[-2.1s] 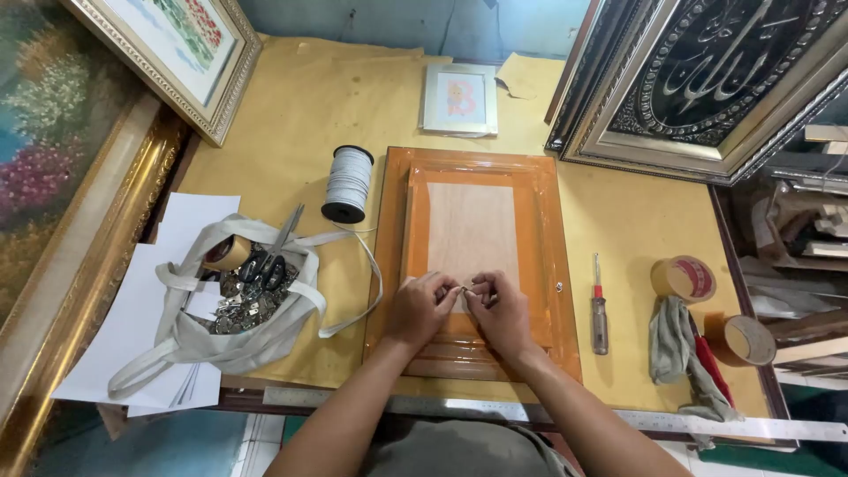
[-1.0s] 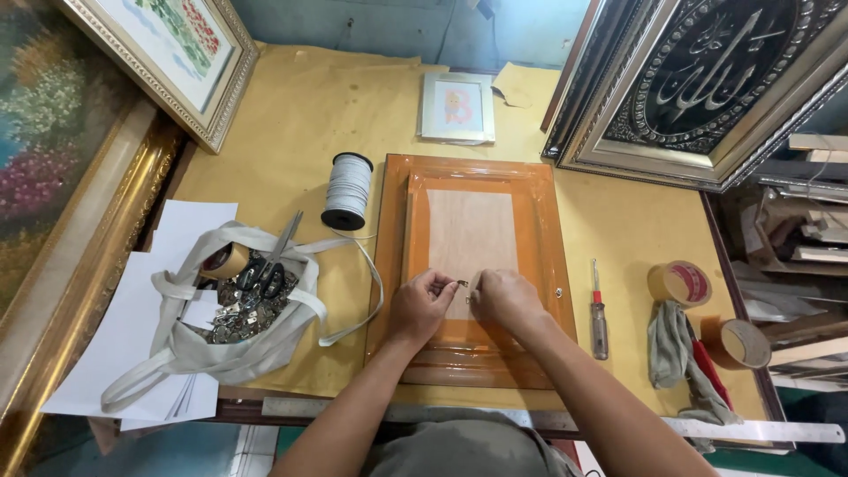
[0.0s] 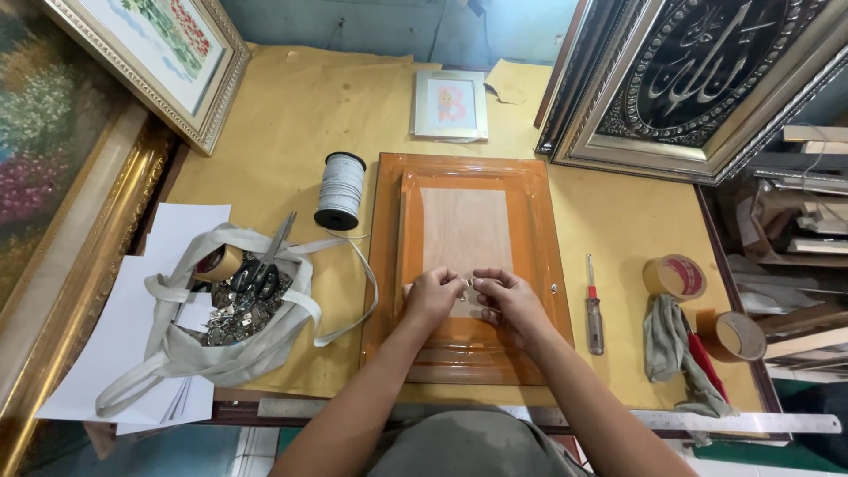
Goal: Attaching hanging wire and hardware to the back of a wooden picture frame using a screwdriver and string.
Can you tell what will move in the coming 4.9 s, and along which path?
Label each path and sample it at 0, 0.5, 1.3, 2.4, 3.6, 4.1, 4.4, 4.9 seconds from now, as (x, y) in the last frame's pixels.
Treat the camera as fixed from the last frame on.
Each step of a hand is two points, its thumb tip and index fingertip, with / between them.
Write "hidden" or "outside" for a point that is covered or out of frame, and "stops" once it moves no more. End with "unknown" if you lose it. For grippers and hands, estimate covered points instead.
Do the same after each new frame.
right hand: (474, 284)/(473, 273) (476, 290)/(468, 274) (459, 299)/(465, 302) (473, 282)/(471, 272) (473, 287)/(471, 275) (473, 288)/(478, 274) (472, 288)/(483, 278) (472, 289)/(491, 285)

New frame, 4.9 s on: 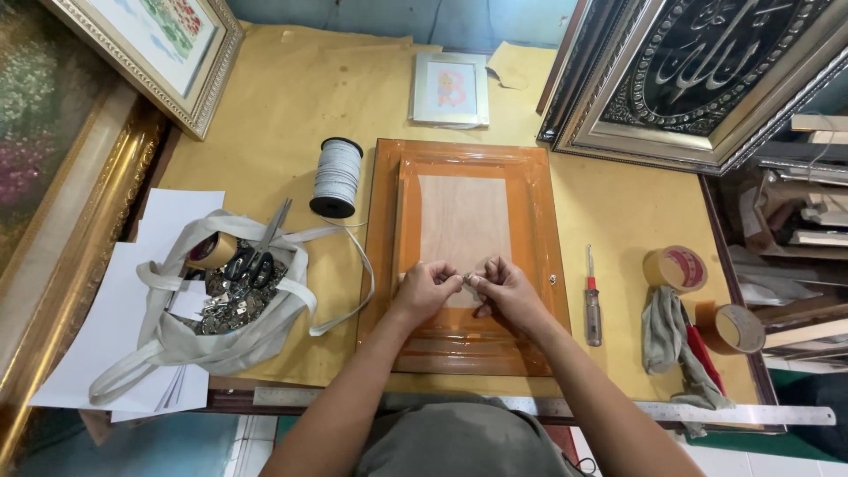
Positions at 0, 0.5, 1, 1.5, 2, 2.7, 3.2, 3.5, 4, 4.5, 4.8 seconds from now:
right hand: (468, 280)/(488, 276) (475, 277)/(484, 272) (477, 278)/(472, 269) (474, 284)/(473, 256) (471, 294)/(470, 271) (477, 281)/(472, 271) (478, 281)/(473, 270) (472, 285)/(474, 255) (473, 289)/(479, 266) (470, 287)/(463, 278) (468, 284)/(466, 285)

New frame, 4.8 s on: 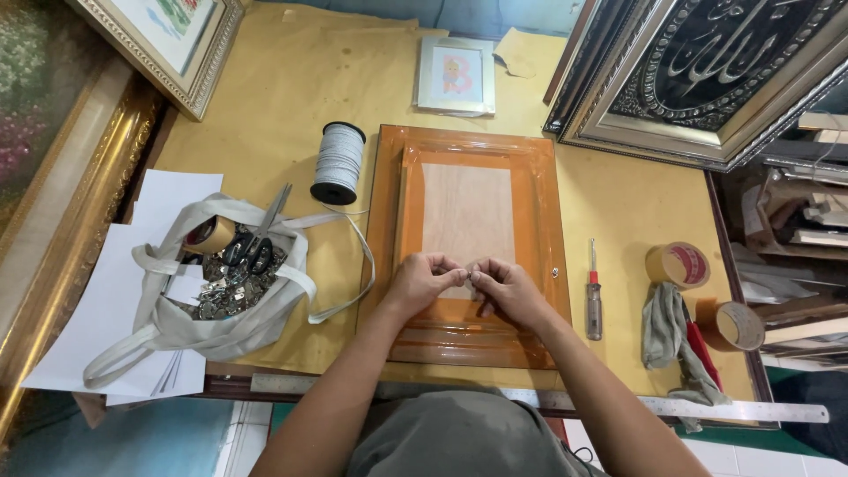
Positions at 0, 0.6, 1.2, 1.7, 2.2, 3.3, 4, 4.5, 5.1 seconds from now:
white cloth bag of hardware: (225, 282) (225, 282) (225, 282) (225, 282) (225, 282) (194, 278) (202, 278) stops
left hand: (463, 276)/(464, 273) (460, 277)/(465, 274) (470, 288)/(468, 277) (463, 279)/(462, 274) (457, 267)/(467, 268) (193, 311)/(201, 304) (167, 300)/(178, 294) stops
right hand: (471, 275)/(469, 276) (474, 278)/(471, 269) (473, 277)/(471, 279) (472, 278)/(470, 280) (470, 274)/(472, 277) (237, 280)/(233, 279) (247, 297)/(255, 269) (255, 281)/(243, 272) (233, 292)/(244, 289)

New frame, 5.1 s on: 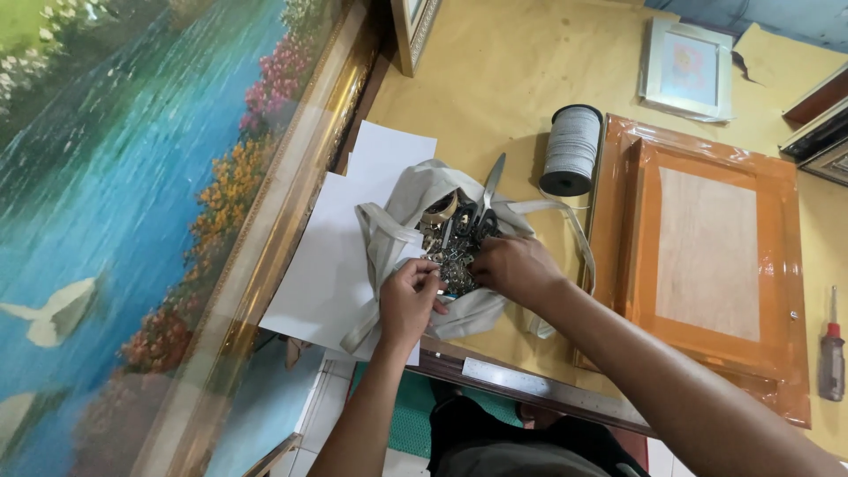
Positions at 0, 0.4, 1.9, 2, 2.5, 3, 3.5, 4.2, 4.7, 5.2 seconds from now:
small metal hanger: hidden hidden (660, 287) (693, 297) (829, 348) outside outside outside outside outside
small dark screw: hidden hidden (543, 319) (590, 321) (805, 334) outside outside outside outside outside
left hand: (435, 276)/(439, 271) (438, 277)/(441, 270) (537, 323)/(543, 318) (586, 326)/(588, 315) (796, 338)/(796, 330) outside outside outside outside outside
right hand: (470, 274)/(478, 272) (479, 285)/(485, 276) (666, 289)/(656, 291) (704, 300)/(689, 294) (836, 355)/(825, 341) outside outside outside outside outside

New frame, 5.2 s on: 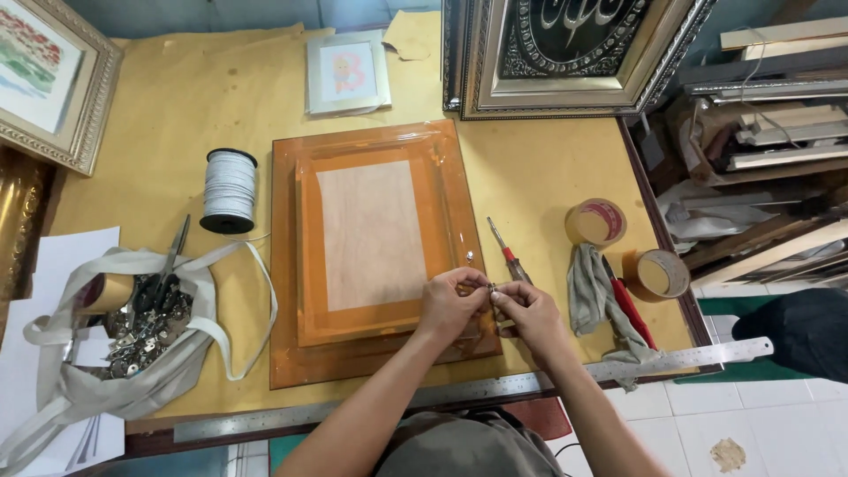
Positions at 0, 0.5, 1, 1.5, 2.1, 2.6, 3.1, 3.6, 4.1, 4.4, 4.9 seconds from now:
small metal hanger: (493, 289) (491, 292) (489, 290) (489, 286) (486, 288) (484, 285) (477, 280) (479, 277) (477, 277) (476, 276) (410, 251)
small dark screw: (489, 286) (489, 289) (486, 288) (486, 284) hidden hidden hidden hidden hidden hidden (410, 251)
left hand: (486, 291)/(488, 285) (484, 292)/(485, 286) (482, 292)/(485, 285) (480, 291)/(483, 286) (481, 296)/(483, 288) (477, 289)/(479, 277) (473, 287)/(475, 276) (472, 288)/(473, 278) (474, 286)/(474, 276) (474, 283)/(472, 277) (405, 264)/(403, 257)
right hand: (492, 298)/(493, 295) (492, 299)/(493, 296) (490, 295)/(487, 296) (489, 290)/(485, 291) (492, 287)/(486, 291) (484, 281)/(485, 284) (486, 271)/(484, 283) (491, 269)/(481, 288) (490, 272)/(480, 285) (482, 277)/(482, 283) (497, 288)/(509, 258)

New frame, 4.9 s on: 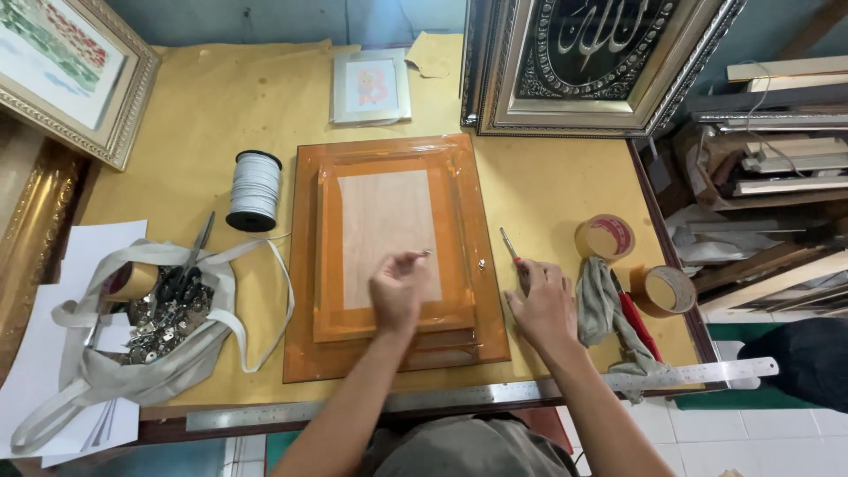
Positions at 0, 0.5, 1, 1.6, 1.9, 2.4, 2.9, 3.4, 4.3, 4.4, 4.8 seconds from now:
orange wooden picture frame: (391, 248) (399, 247) (413, 250) (396, 247) stops
screwdriver with red collar: (521, 272) (519, 284) (516, 281) (341, 319) (307, 311) (324, 310) (324, 309) (317, 307) (297, 280) (299, 280) (308, 287)
small metal hanger: (428, 252) (303, 260) (321, 288) (281, 295) (263, 285) (294, 285) (320, 290) stops
small dark screw: (428, 252) (303, 259) (321, 287) (281, 294) (264, 284) (294, 283) (321, 290) stops
left hand: (423, 263)/(421, 256) (304, 267)/(300, 263) (316, 296)/(314, 293) (274, 301)/(281, 292) (257, 290)/(262, 282) (287, 289)/(292, 282) (310, 290)/(319, 283) stops
right hand: (508, 293)/(521, 265) (517, 284)/(514, 285) (511, 283)/(518, 269) (342, 340)/(342, 307) (306, 325)/(312, 304) (308, 336)/(326, 319) (330, 328)/(333, 300) (321, 325)/(329, 302) (310, 287)/(302, 276) (310, 287)/(300, 278) (300, 278)/(336, 288)

